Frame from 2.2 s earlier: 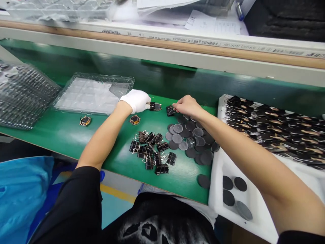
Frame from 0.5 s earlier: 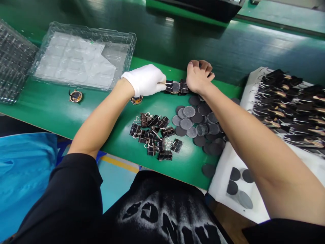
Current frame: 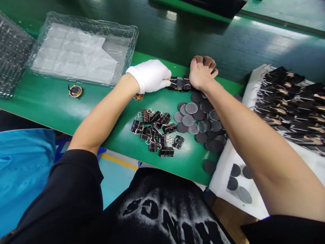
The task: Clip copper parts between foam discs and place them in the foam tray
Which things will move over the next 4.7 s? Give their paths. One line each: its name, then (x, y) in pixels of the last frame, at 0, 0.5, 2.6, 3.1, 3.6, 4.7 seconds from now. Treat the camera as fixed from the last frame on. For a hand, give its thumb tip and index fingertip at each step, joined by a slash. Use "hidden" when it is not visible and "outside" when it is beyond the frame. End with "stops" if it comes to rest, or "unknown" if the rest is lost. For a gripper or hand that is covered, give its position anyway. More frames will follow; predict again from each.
copper part with foam discs and binder clip: (177, 83) (176, 82) outside hidden hidden hidden
black binder clip: (187, 83) (187, 83) outside hidden hidden hidden
round copper part: (138, 96) (138, 96) (138, 96) (138, 95) (172, 91) (176, 84)
black foam disc: (248, 172) (248, 172) (248, 172) (248, 172) hidden (179, 82)
right hand: (193, 60)/(191, 61) (211, 40)/(199, 45) outside unknown

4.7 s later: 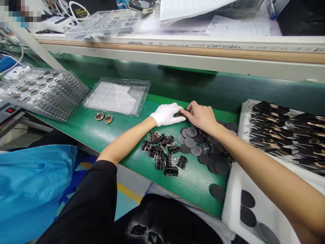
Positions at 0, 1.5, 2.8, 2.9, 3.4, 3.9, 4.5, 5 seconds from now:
round copper part: (180, 113) (179, 110) (175, 113) (176, 113) (178, 113) (174, 114) (168, 110) (171, 111)
black foam disc: (181, 112) (178, 109) (175, 111) (177, 112) (178, 112) (175, 114) (169, 109) (172, 109)
black binder clip: hidden (188, 111) (184, 115) (184, 115) (185, 114) hidden hidden (167, 108)
black binder clip: (170, 140) (170, 140) (170, 140) (170, 140) (170, 140) (170, 140) (183, 113) (182, 113)
left hand: (185, 119)/(182, 112) (179, 114)/(178, 110) (175, 117)/(176, 110) (176, 117)/(177, 111) (179, 118)/(181, 111) (177, 112)/(181, 106) (170, 104)/(164, 105) (170, 116)/(172, 108)
right hand: (183, 112)/(187, 112) (187, 108)/(191, 110) (192, 100)/(196, 98) (192, 100)/(196, 99) (192, 97)/(194, 97) (167, 131)/(161, 129) (185, 106)/(188, 105) (185, 95)/(186, 95)

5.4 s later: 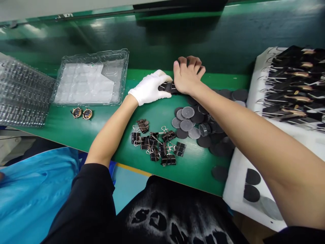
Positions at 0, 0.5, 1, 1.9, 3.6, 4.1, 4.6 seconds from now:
round copper part: (169, 87) (170, 85) (208, 97) (255, 148) hidden hidden hidden
round copper part: (87, 114) (87, 114) (87, 114) (87, 114) (87, 114) (112, 119) (156, 99)
black foam disc: (169, 86) (170, 84) (210, 94) (259, 145) hidden hidden hidden
dark grey foam disc: (272, 209) (272, 209) (272, 209) (272, 209) (272, 209) (283, 197) (299, 181)
black binder clip: (162, 87) (163, 85) (201, 96) (235, 146) hidden hidden hidden
black binder clip: (175, 88) (175, 87) (216, 96) (267, 150) hidden hidden hidden
left hand: (171, 96)/(171, 82) (170, 93)/(170, 80) (211, 97)/(187, 109) (249, 157)/(220, 150) (80, 123)/(64, 116) (117, 121)/(111, 111) (157, 106)/(156, 90)
right hand: (176, 63)/(178, 61) (177, 57)/(177, 58) (215, 107)/(209, 99) (272, 172)/(254, 154) unknown

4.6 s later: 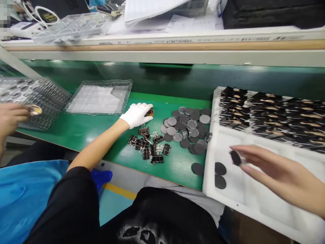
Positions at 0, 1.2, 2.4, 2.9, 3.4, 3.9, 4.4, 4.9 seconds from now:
round copper part: (150, 113) (152, 110) (150, 110) (151, 110) (157, 108) (157, 108) (150, 109) (151, 106)
dark grey foam disc: (236, 158) (153, 109) (151, 110) (152, 111) (157, 108) (158, 108) (151, 109) (151, 106)
black binder clip: hidden (146, 133) (146, 133) (163, 109) (163, 108) (162, 108) (153, 104) (147, 107)
black binder clip: hidden (158, 140) (158, 140) (158, 140) (158, 140) (158, 140) (157, 139) (164, 105)
left hand: (151, 118)/(151, 107) (159, 115)/(155, 109) (153, 114)/(152, 107) (156, 115)/(152, 108) (160, 113)/(159, 103) (160, 112)/(160, 101) (151, 116)/(156, 104) (151, 113)/(151, 100)
right hand: (229, 157)/(223, 144) (161, 115)/(154, 119) (162, 89)/(166, 93) (165, 92)/(166, 92) (166, 92)/(167, 92) (166, 88)/(167, 88) (159, 137)/(161, 139) (167, 103)/(167, 104)

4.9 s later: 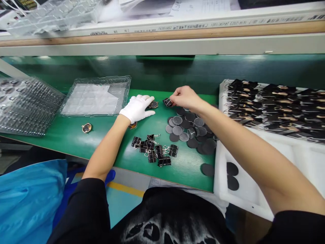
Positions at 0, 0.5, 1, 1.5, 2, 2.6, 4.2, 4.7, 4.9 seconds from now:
round copper part: (154, 104) (157, 108) (159, 109) (161, 108) (160, 107) (183, 117) outside outside outside
dark grey foam disc: (154, 104) (157, 107) (159, 109) (161, 107) (161, 105) (183, 116) outside outside hidden
black binder clip: (149, 105) (152, 108) (154, 109) (156, 108) (156, 107) (172, 116) outside outside hidden
black binder clip: (168, 102) (166, 107) (166, 108) (167, 106) (166, 106) (192, 118) outside outside outside
left hand: (153, 112)/(153, 97) (156, 113)/(156, 96) (158, 115)/(158, 101) (160, 114)/(161, 100) (161, 111)/(160, 99) (185, 122)/(179, 119) unknown
right hand: (171, 100)/(171, 102) (162, 84)/(164, 84) (166, 92)/(169, 87) (168, 91)/(169, 88) (170, 79)/(168, 83) (187, 124)/(186, 116) outside outside outside

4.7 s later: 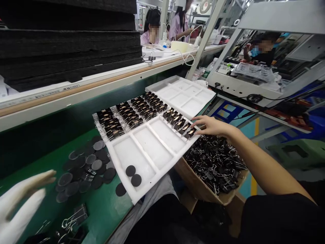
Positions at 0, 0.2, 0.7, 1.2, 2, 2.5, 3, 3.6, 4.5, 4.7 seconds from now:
round copper part: outside outside outside outside (30, 197) (32, 195) (33, 193) (22, 200) (29, 203) (30, 202)
black binder clip: (188, 136) (182, 132) hidden hidden hidden hidden hidden hidden hidden hidden
black foam disc: hidden hidden hidden hidden (65, 173) (51, 181) (35, 191) (29, 195) (37, 198) (37, 197)
black binder clip: hidden hidden hidden (48, 214) (48, 214) (48, 214) (48, 214) (53, 185) (63, 180) (63, 179)
right hand: (194, 133)/(192, 129) (179, 135)/(177, 131) (100, 209)/(102, 202) (88, 210)/(72, 211) (63, 179)/(58, 180) unknown

